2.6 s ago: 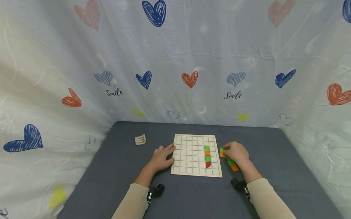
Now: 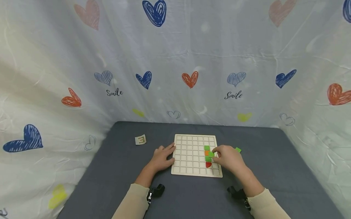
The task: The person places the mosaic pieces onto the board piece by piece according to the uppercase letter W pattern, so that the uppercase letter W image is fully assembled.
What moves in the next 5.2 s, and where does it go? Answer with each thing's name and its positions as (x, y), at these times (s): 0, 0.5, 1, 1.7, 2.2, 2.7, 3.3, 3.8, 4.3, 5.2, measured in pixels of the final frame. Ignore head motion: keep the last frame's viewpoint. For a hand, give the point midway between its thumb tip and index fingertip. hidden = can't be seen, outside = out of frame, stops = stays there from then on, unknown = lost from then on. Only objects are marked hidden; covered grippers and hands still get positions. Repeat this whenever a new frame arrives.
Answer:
green square mosaic tile: (211, 155) (203, 162) stops
orange square mosaic tile: (229, 152) (229, 152) (229, 152) (229, 152) hidden hidden (229, 152) (229, 152) (227, 150) (208, 152)
right hand: (213, 156) (204, 165) (203, 166) (203, 163) (214, 153) (224, 150) (230, 152) (231, 153) (228, 152) (209, 153)

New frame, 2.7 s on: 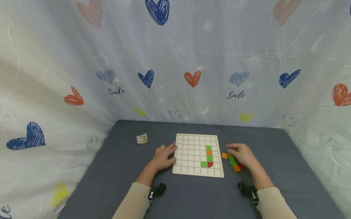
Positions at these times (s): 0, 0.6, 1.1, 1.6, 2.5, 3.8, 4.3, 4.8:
orange square mosaic tile: hidden (231, 152) (231, 152) (229, 150) (210, 152) (197, 163) stops
right hand: (226, 150) (232, 152) (232, 153) (230, 152) (211, 153) (198, 164) stops

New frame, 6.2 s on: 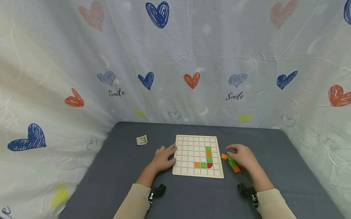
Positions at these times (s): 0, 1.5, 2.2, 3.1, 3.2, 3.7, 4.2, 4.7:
green square mosaic tile: hidden (239, 150) (237, 149) (215, 150) (212, 151) (202, 157) (197, 159) (197, 159)
right hand: (226, 152) (240, 152) (239, 151) (215, 152) (213, 153) (202, 158) (198, 159) (197, 159)

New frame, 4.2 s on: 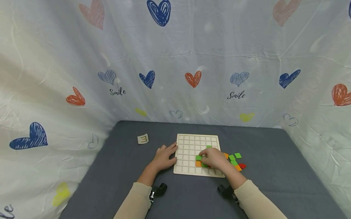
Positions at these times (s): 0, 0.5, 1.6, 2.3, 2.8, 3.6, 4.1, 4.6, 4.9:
orange square mosaic tile: (226, 155) (226, 155) hidden (225, 155) (225, 155) (220, 149) (207, 148) (199, 151) (198, 152)
right hand: (199, 159) (199, 158) (213, 151) (228, 156) (227, 157) (220, 151) (208, 150) (200, 151) (199, 153)

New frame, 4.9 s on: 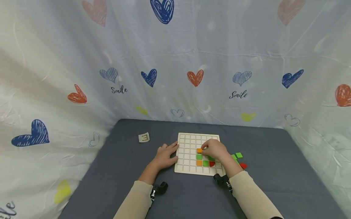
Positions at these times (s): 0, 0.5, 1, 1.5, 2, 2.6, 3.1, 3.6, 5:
green square mosaic tile: (239, 155) (239, 155) (239, 155) (239, 155) (239, 155) (240, 154) (236, 144) (213, 143) (193, 162)
right hand: (200, 152) (199, 152) (209, 149) (225, 147) (239, 151) (241, 155) (237, 146) (213, 146) (193, 163)

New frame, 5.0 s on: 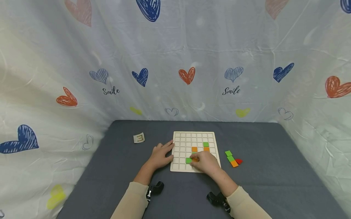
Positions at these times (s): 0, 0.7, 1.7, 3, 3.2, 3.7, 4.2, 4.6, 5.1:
red quarter-circle mosaic tile: (239, 161) (239, 161) (238, 160) (238, 156) (238, 156) (234, 147) (217, 140) (203, 143) (192, 147)
right hand: (188, 162) (201, 151) (236, 158) (237, 158) (239, 159) (234, 149) (217, 143) (204, 145) (192, 150)

